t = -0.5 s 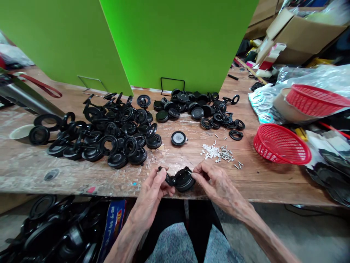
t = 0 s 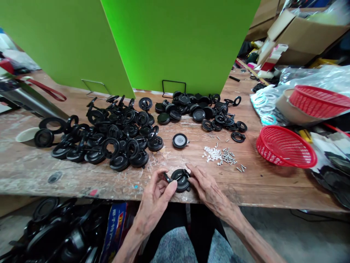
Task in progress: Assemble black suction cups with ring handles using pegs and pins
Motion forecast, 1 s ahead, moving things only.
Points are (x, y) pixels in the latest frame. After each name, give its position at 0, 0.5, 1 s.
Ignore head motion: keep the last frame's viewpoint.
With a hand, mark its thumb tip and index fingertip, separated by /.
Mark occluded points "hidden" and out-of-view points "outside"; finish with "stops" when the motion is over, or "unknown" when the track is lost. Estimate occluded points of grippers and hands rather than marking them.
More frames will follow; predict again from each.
left hand: (174, 182)/(169, 172) (177, 178)/(174, 165) (176, 180)/(175, 163)
right hand: (192, 181)/(186, 169) (188, 183)/(181, 172) (187, 183)/(180, 173)

